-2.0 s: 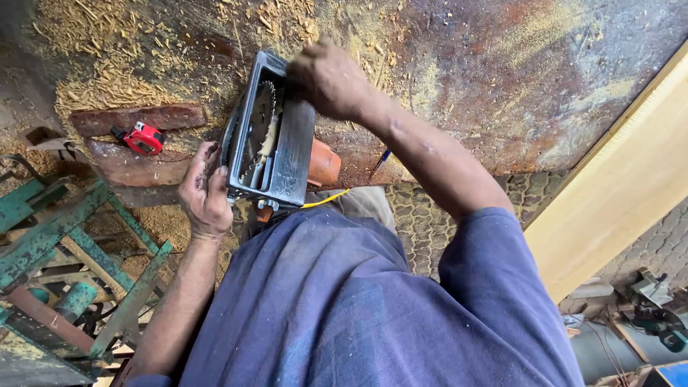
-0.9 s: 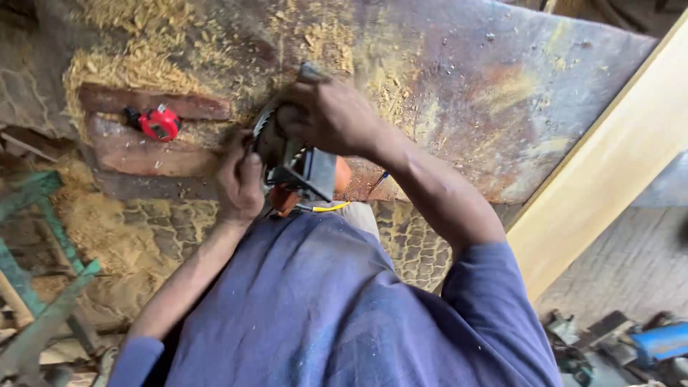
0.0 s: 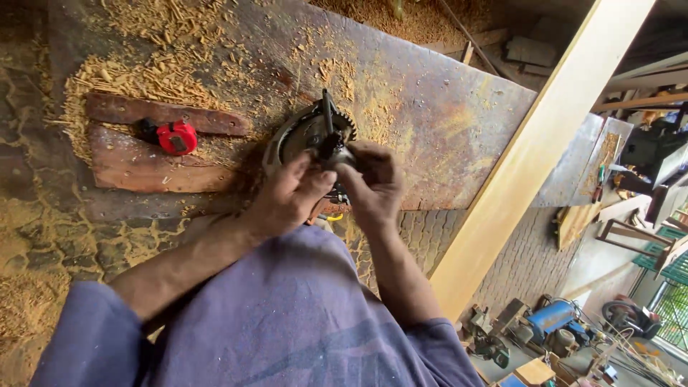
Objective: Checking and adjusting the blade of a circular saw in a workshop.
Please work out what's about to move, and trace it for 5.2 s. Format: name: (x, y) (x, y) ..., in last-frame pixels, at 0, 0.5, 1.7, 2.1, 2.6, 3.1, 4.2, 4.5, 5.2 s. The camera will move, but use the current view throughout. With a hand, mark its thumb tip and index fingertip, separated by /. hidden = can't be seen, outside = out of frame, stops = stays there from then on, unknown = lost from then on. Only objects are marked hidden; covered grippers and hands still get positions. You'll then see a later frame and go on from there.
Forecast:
circular saw with orange body: (310, 138) (312, 158) (313, 155) (323, 161) (323, 160) (328, 160) (318, 161) stops
small metal oil can with rag wick: (337, 154) (287, 132) hidden hidden hidden hidden (391, 152) (352, 141) (342, 142)
left hand: (331, 177)/(335, 174) (279, 138)/(283, 123) (322, 103)/(306, 116) (307, 147)/(286, 162) (314, 139)/(298, 151) (325, 138)/(306, 155) (414, 165)/(399, 150) (370, 154)/(360, 143) (353, 143)/(344, 127)
right hand: (342, 167)/(357, 149) (359, 152)/(365, 151) (356, 146)/(353, 155) (357, 115)/(350, 125) (369, 139)/(365, 159) (360, 145)/(358, 163) (383, 158)/(400, 141) (356, 146)/(360, 131) (337, 154)/(345, 130)

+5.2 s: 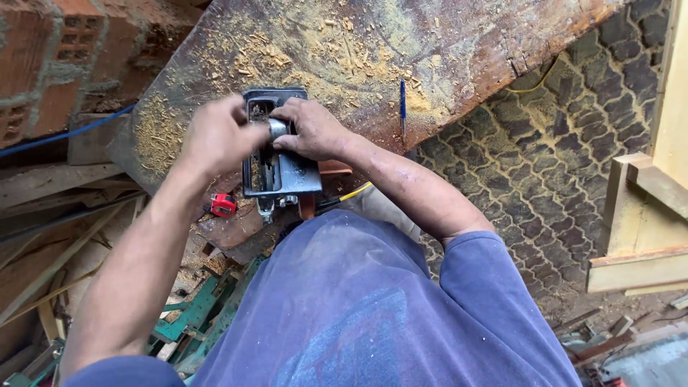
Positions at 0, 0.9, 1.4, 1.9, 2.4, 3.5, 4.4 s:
small metal oil can with rag wick: (275, 129) (275, 146) (307, 147) (273, 81) (279, 89) (293, 121) (214, 238)
left hand: (262, 134)/(246, 125) (260, 131)/(222, 84) (197, 140)/(170, 133) (225, 231)/(207, 229) (255, 235)/(239, 235) (243, 221)/(229, 219) (200, 276)/(195, 250)
right hand: (277, 146)/(271, 114) (280, 166)/(271, 133) (309, 170)/(302, 138) (282, 88)/(267, 64) (284, 94)/(271, 67) (300, 126)/(289, 99) (236, 236)/(232, 207)

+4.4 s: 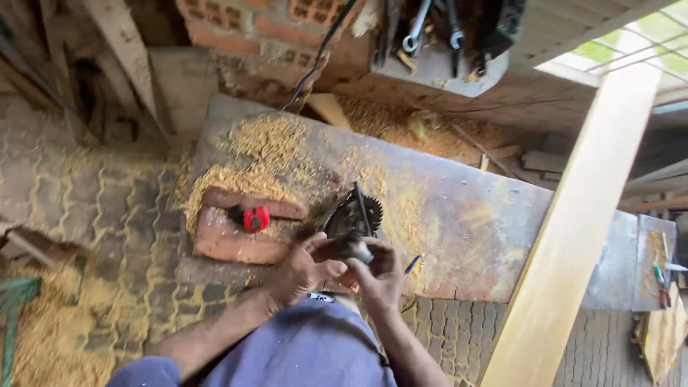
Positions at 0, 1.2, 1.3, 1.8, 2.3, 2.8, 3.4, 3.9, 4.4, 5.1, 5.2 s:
left hand: (343, 268)/(350, 249) (368, 177)/(376, 170) (347, 181)/(354, 176) (386, 275)/(381, 268) outside outside outside outside outside outside outside
right hand: (352, 261)/(366, 243) (392, 292)/(397, 290) (387, 303)/(386, 302) (327, 365)/(324, 369) outside outside outside outside outside outside outside

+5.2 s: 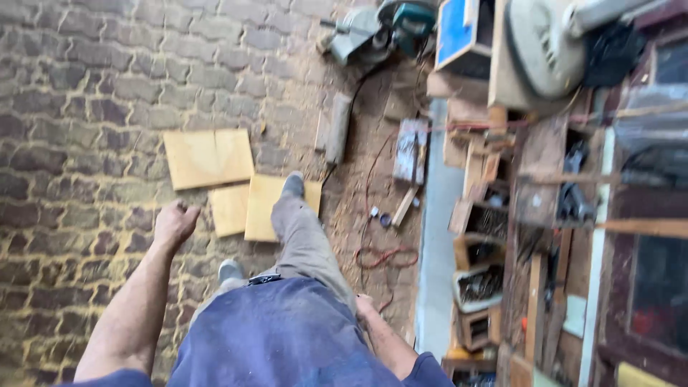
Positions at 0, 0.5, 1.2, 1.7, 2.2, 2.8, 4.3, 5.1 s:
left hand: (197, 209)/(185, 212) (202, 153)/(185, 160) outside outside outside outside outside outside
right hand: (346, 294)/(351, 296) (380, 118)/(388, 120) outside outside outside outside outside outside

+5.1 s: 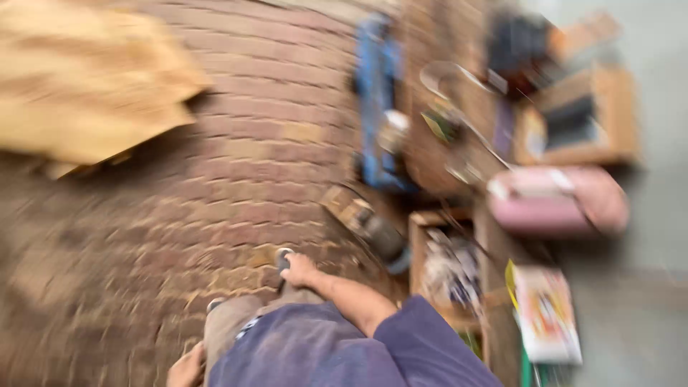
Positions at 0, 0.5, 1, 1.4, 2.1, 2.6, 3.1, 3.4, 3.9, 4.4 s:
left hand: (198, 336)/(205, 348) (209, 366)/(215, 371) (157, 386)/(172, 383) outside outside outside unknown
right hand: (285, 272)/(287, 258) (251, 244)/(251, 235) unknown

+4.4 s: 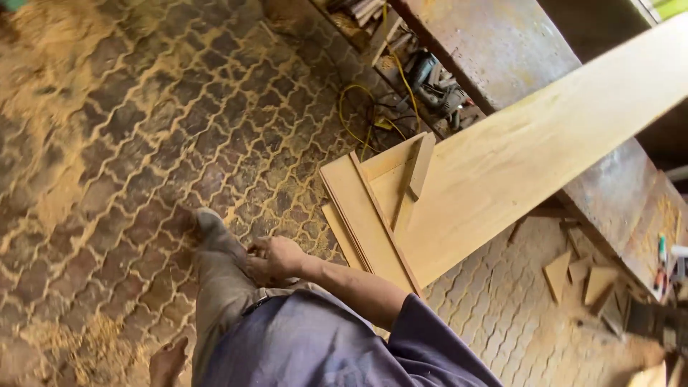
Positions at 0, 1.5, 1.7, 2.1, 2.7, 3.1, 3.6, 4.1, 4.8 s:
wooden saw guide with diagonal brace: (382, 220) (382, 220) (382, 220) (382, 220) (382, 220) (379, 242) (419, 222) (450, 201) (422, 200)
left hand: (186, 333)/(174, 345) outside (323, 26)/(327, 23) (338, 104)/(344, 105) (372, 126)/(376, 126) (383, 133)/(386, 133) (409, 131)/(391, 135) (476, 123)/(452, 140) (411, 122)/(397, 124)
right hand: (249, 263)/(250, 250) (296, 94)/(299, 108) (289, 107)/(285, 116) (316, 146)/(313, 151) (328, 176)/(327, 172) (337, 179)/(334, 183) (401, 163)/(388, 179) (390, 130)/(408, 162) (359, 143)/(382, 169)

